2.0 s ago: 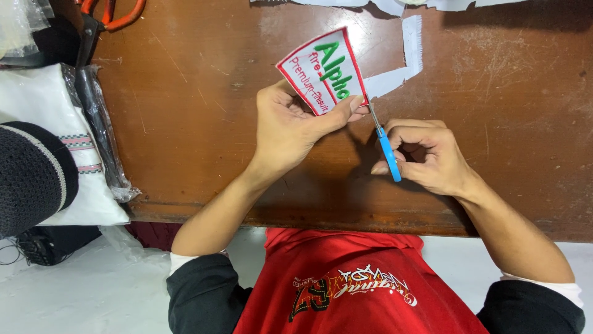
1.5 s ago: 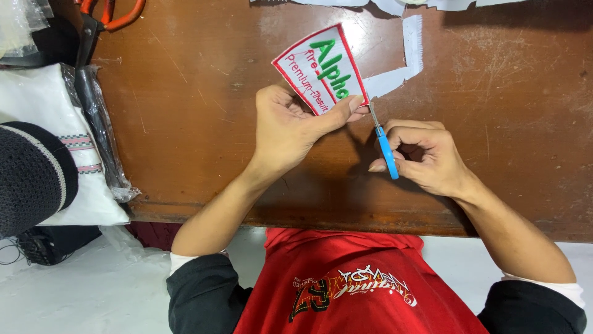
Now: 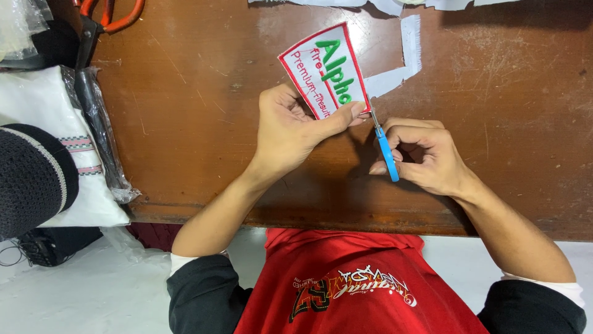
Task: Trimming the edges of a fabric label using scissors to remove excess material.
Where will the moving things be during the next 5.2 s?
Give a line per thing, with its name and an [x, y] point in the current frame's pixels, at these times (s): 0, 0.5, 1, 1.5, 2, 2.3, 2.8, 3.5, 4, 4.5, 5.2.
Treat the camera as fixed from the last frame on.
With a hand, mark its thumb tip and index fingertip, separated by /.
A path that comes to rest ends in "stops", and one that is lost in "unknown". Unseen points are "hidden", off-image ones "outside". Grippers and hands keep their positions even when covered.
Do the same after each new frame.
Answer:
embroidered Alpha fabric label: [327, 73] [325, 73] [328, 76] [329, 74] [332, 77] [331, 77] [336, 79] [333, 76] [337, 83] stops

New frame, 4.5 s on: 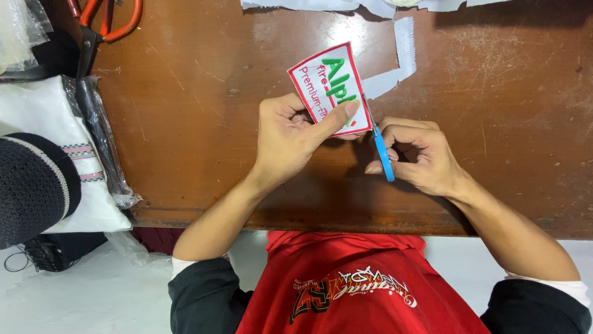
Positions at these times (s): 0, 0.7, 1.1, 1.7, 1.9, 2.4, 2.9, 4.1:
embroidered Alpha fabric label: [333, 90] [331, 88] [332, 91] [337, 93] [337, 94] [335, 92] [341, 96] [341, 109]
left hand: [352, 108]/[354, 107] [355, 104]/[348, 97] [358, 106]/[351, 100] [359, 109]/[353, 102] [359, 109]/[351, 102] [361, 108]/[353, 100] [360, 111]/[354, 105] [361, 107]/[349, 100]

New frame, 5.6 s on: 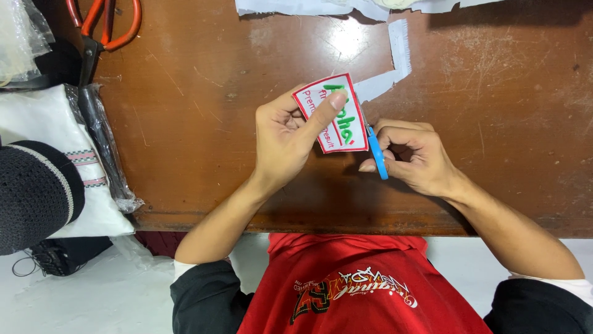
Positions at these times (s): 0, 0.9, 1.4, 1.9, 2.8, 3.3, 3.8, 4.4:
embroidered Alpha fabric label: [334, 114] [339, 125] [338, 125] [339, 127] [340, 129] [340, 127] [341, 131] [340, 134]
left hand: [347, 101]/[343, 97] [346, 110]/[340, 114] [346, 108]/[342, 114] stops

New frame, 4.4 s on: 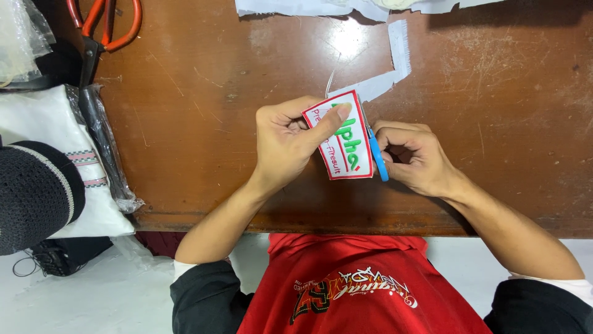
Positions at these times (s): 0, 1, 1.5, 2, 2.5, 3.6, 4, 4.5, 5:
embroidered Alpha fabric label: [340, 135] [342, 135] [343, 138] [343, 138] [345, 140] [327, 109] [316, 89] [308, 86] [313, 79]
left hand: [345, 111]/[345, 112] [346, 112]/[346, 111] [347, 115]/[346, 115] [347, 115]/[346, 114] [350, 116]/[349, 115] [333, 103]/[325, 82] [329, 97]/[318, 77] [337, 110]/[321, 100] [336, 107]/[324, 87]

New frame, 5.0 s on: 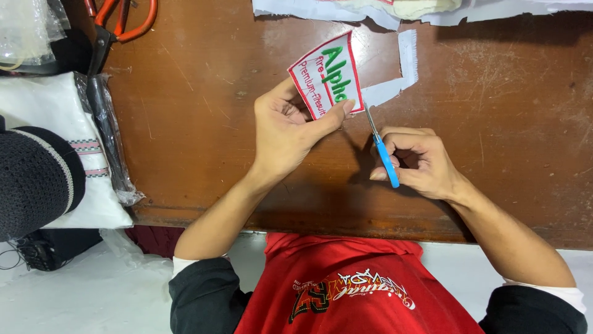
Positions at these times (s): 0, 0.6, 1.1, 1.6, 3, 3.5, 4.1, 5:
embroidered Alpha fabric label: [329, 78] [375, 119] [374, 125] [342, 101] [343, 117] [353, 129] stops
small blue-handled scissors: [382, 148] [436, 107] [460, 78] [421, 103] [419, 112] [411, 120] [420, 109] [406, 114]
left hand: [349, 107]/[338, 86] [383, 150]/[378, 122] [385, 152]/[380, 129] [365, 112]/[344, 102] [364, 104]/[363, 98] [376, 132]/[375, 104] [369, 127]/[377, 109] [372, 127]/[374, 109]
right hand: [368, 176]/[394, 172] [404, 128]/[432, 115] [438, 95]/[467, 107] [396, 124]/[413, 119] [387, 138]/[406, 141] [388, 144]/[427, 132] [399, 124]/[434, 128] [402, 134]/[426, 135]

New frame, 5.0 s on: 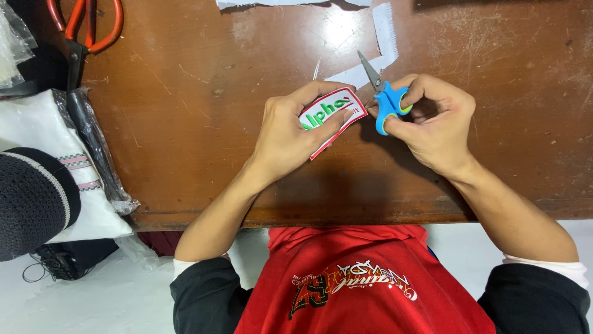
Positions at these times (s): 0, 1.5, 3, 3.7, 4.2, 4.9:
embroidered Alpha fabric label: [331, 120] [302, 118] [301, 127] stops
small blue-handled scissors: [385, 96] [375, 135] [372, 147] [370, 143] stops
left hand: [347, 113]/[349, 94] [322, 105]/[317, 116] [325, 116]/[298, 136] [322, 115]/[313, 130] [321, 115]/[303, 132] [321, 116]/[311, 130]
right hand: [383, 117]/[407, 115] [370, 168]/[398, 157] [370, 181]/[396, 161] [364, 174]/[394, 161] stops

